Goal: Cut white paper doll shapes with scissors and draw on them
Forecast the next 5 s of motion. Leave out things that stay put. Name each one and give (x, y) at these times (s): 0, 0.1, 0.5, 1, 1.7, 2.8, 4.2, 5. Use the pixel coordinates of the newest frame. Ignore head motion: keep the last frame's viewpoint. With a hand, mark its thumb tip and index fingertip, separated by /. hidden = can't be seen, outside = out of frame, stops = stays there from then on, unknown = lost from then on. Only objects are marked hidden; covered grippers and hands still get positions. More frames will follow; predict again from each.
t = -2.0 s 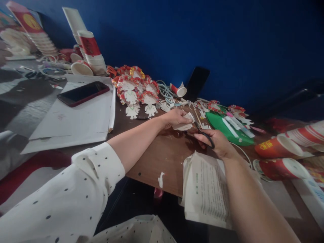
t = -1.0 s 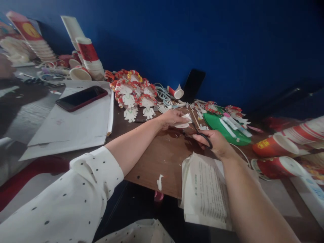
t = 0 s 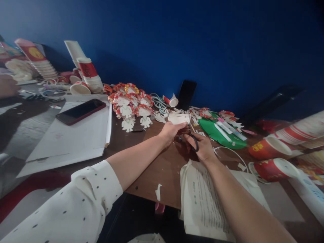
right hand: (184, 135)/(187, 145) (184, 134)/(187, 144) (186, 135)/(188, 143) (186, 135)/(191, 144) (187, 136)/(193, 146) (188, 136)/(192, 145) (188, 139)/(193, 147) (188, 141)/(194, 148)

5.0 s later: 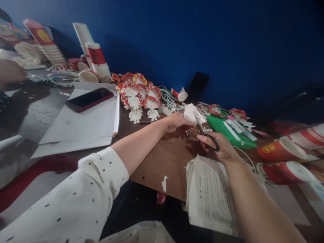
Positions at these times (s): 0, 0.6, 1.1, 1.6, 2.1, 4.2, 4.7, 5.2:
right hand: (197, 136)/(202, 144) (197, 137)/(202, 145) (195, 135)/(199, 143) (196, 135)/(202, 145) (196, 135)/(202, 145) (196, 133)/(199, 139) stops

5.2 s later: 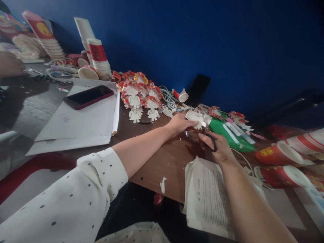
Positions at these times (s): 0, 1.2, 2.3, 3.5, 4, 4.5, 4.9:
white paper doll cutout: (197, 118) hidden (187, 104) (198, 113) stops
right hand: (199, 135)/(199, 140) (199, 133)/(202, 142) (195, 138)/(193, 140) (196, 136)/(192, 137) (195, 137)/(191, 135) (196, 136)/(192, 136) (196, 137)/(193, 138)

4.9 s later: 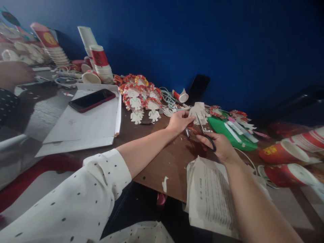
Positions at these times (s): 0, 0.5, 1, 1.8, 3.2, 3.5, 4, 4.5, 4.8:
left hand: (195, 117)/(193, 117) (195, 115)/(193, 115) (195, 116)/(193, 118) (198, 118)/(196, 118) (202, 122)/(198, 123) (201, 123)/(197, 124) (201, 123)/(197, 124) (201, 124)/(195, 125) (201, 126)/(194, 127)
right hand: (197, 136)/(194, 138) (197, 135)/(201, 144) (195, 135)/(195, 138) (197, 135)/(201, 144) (196, 136)/(197, 140) (196, 135)/(197, 141) (197, 135)/(201, 144) stops

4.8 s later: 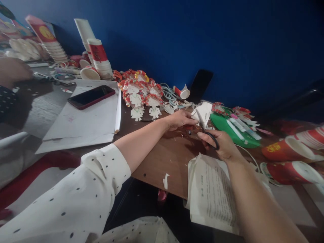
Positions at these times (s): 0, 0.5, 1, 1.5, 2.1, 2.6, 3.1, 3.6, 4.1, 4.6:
black-handled scissors: (207, 132) (206, 133) (203, 136) (211, 134) (220, 132) (227, 128) (220, 126) (221, 126) (219, 125) (207, 128)
white paper doll cutout: (202, 113) (202, 114) (188, 99) (200, 107) (217, 119) (221, 119) (201, 116) (200, 118) (197, 119) (190, 112)
left hand: (203, 123)/(196, 124) (201, 123)/(194, 124) (190, 109)/(187, 110) (206, 126)/(200, 125) (207, 129)/(201, 130) (189, 115)/(189, 107) (205, 123)/(200, 120) (206, 126)/(203, 121) (207, 125)/(203, 121) (198, 116)/(195, 113)
right hand: (198, 134)/(201, 142) (197, 134)/(204, 144) (196, 139)/(195, 139) unknown

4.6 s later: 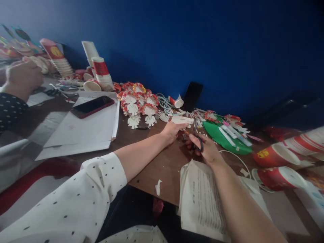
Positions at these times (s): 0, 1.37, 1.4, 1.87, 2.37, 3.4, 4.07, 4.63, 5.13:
left hand: (189, 124)/(186, 122) (191, 127)/(189, 124) (191, 127)/(189, 124) (187, 119)/(186, 120) (182, 118)/(181, 117) (188, 123)/(187, 122) (190, 123)/(188, 126) stops
right hand: (190, 135)/(188, 138) (192, 134)/(191, 133) (193, 134)/(191, 133) (192, 135)/(191, 132) (184, 141)/(184, 140) (188, 136)/(186, 135) (187, 135)/(187, 140) stops

